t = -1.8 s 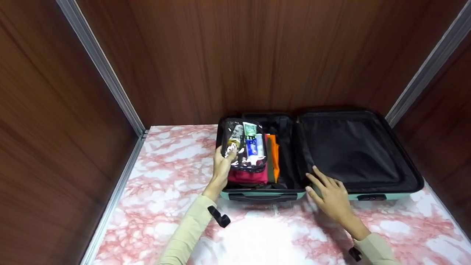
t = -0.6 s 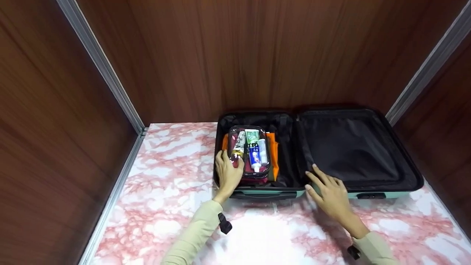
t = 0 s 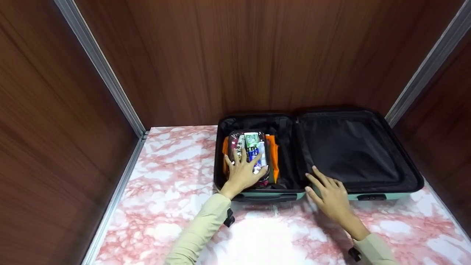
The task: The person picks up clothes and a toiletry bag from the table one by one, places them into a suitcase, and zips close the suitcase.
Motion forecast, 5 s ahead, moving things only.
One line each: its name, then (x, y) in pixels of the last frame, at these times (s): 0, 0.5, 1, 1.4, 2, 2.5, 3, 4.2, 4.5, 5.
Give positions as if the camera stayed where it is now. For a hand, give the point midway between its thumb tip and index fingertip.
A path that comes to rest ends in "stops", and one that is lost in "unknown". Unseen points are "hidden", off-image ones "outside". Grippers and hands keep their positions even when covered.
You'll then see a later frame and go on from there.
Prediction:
right hand: (310, 179) (309, 180) (309, 179) (309, 179) (309, 179) (309, 179) (309, 179) (375, 184) (377, 187) (376, 190)

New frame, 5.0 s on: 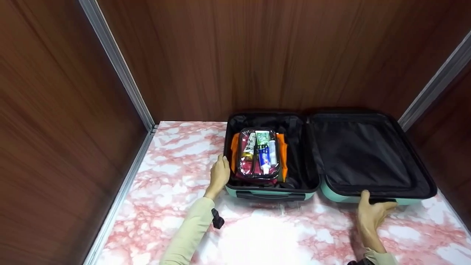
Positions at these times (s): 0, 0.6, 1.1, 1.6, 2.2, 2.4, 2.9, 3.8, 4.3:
mint green suitcase: (320, 157) (320, 156) (324, 152) (327, 144) (323, 137) (319, 136) (293, 136) (277, 141) (275, 143)
right hand: (387, 195) (380, 190) (396, 184) (399, 170) (372, 156) (361, 155) (318, 163) (287, 170) (281, 174)

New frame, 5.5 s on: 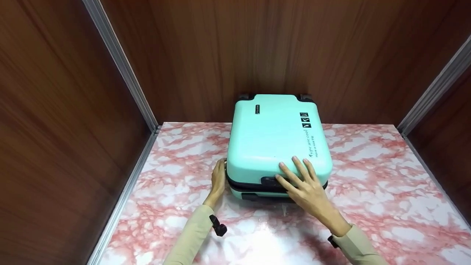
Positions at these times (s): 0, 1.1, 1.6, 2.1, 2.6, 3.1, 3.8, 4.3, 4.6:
left hand: (228, 156) (231, 145) (239, 141) stops
right hand: (285, 178) (283, 181) (282, 181) (284, 179) (297, 170) (318, 163) (338, 159) (334, 162) (333, 165)

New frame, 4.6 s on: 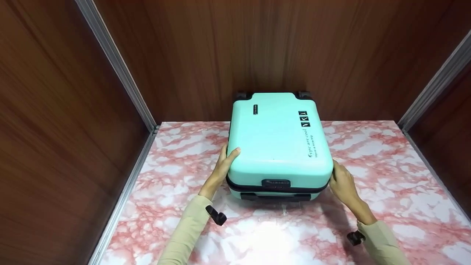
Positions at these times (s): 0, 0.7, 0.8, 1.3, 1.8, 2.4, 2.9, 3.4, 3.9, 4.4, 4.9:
left hand: (238, 142) (238, 142) (238, 142) (236, 142) (236, 139) (251, 143) (269, 159) stops
right hand: (333, 163) (333, 164) (333, 164) (332, 165) (332, 167) (333, 167) (333, 167) (334, 171) (334, 174) (335, 176) (336, 180)

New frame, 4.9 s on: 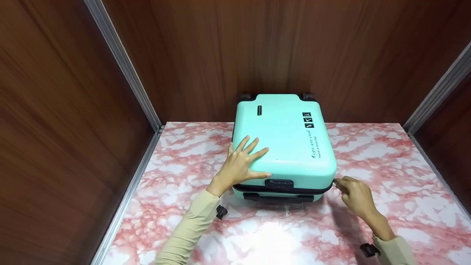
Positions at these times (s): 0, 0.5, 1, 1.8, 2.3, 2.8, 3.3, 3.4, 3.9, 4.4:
right hand: (340, 182) (336, 189) (335, 195) (338, 197) (335, 200) (332, 201) stops

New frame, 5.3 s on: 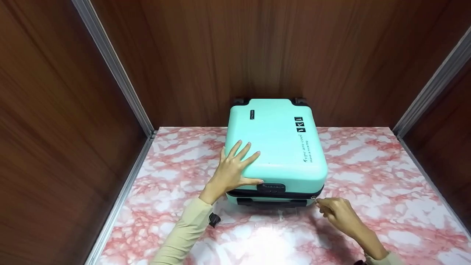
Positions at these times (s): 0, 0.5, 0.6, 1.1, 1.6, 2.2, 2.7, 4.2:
right hand: (322, 202) (320, 202) (319, 203) (319, 202) (318, 205) (320, 204) (321, 205) (304, 207)

